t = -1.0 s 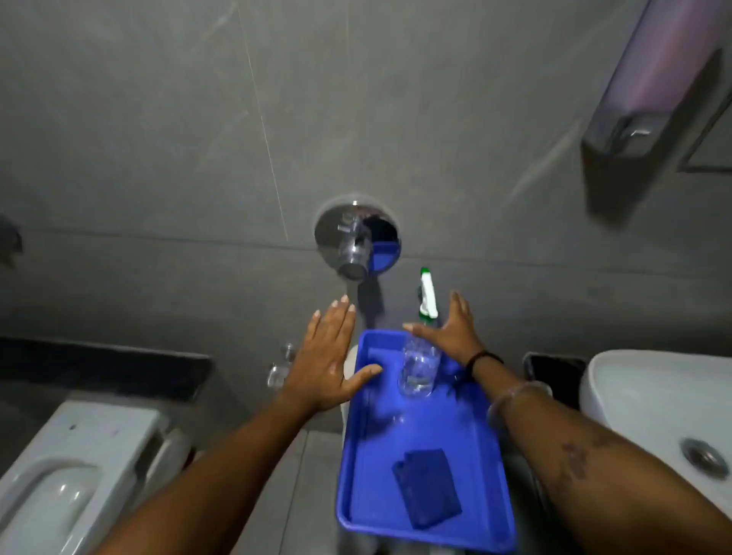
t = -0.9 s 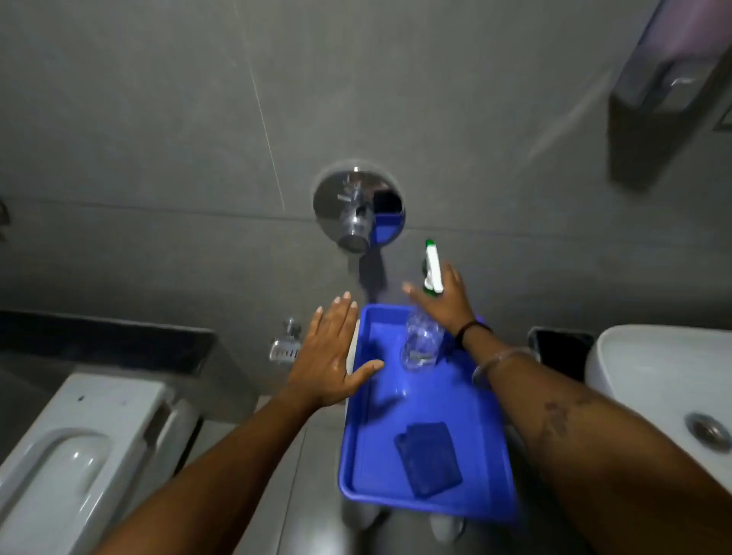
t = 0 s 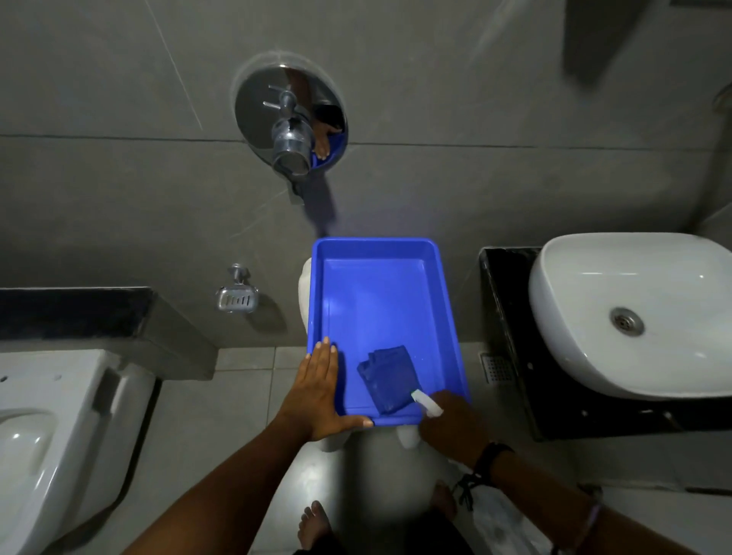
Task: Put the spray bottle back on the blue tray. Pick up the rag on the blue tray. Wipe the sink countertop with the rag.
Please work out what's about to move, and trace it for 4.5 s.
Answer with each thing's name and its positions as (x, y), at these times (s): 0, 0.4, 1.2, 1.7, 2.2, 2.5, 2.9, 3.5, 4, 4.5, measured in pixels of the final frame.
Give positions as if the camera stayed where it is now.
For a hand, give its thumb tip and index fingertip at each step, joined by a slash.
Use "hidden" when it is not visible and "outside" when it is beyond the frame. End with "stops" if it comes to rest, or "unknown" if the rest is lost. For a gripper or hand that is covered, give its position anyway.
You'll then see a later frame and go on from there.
clear spray bottle with white and green trigger: (480, 492) (493, 492) (429, 295) (380, 252) stops
blue folded rag: (389, 379) (389, 379) (389, 379) (389, 379) (393, 378) (393, 381) (432, 374) (585, 403) (610, 424) (544, 357)
left hand: (371, 421)/(335, 345) (376, 425)/(333, 344) (375, 410)/(332, 340) (374, 390)/(332, 334) (384, 382)/(368, 381) (387, 375)/(380, 378) (424, 363)/(434, 361) (586, 451)/(562, 394) (641, 508)/(607, 418) (568, 419)/(533, 343)
right hand: (427, 420)/(425, 417) (426, 413)/(433, 412) (426, 223)/(421, 209) (377, 209)/(378, 196) (399, 366)/(415, 360) (398, 380)/(407, 380) (438, 373)/(443, 371) (660, 365)/(650, 365) (627, 351)/(626, 354) (629, 348)/(633, 363)

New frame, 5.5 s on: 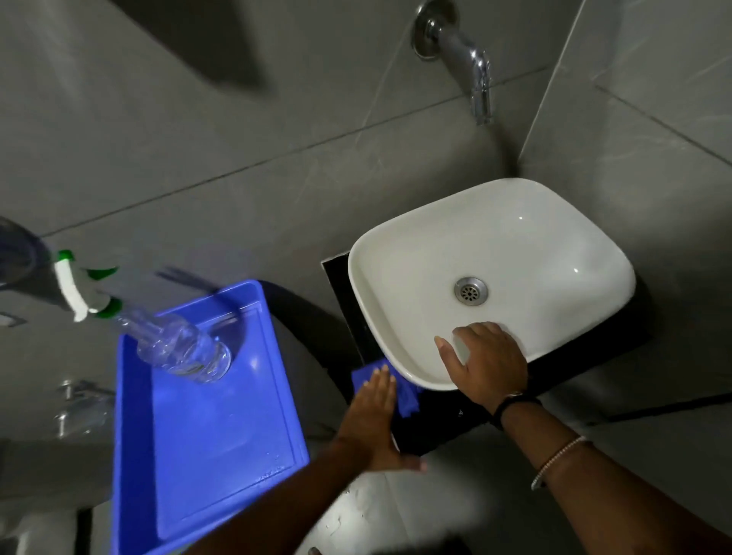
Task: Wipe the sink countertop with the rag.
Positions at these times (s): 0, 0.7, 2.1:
blue folded rag: (385, 386) (409, 422) (430, 432)
left hand: (430, 467)/(395, 375) (451, 318)/(391, 284) (436, 349)/(382, 308)
right hand: (442, 340)/(460, 345) (395, 471)/(408, 410) (417, 498)/(417, 439)

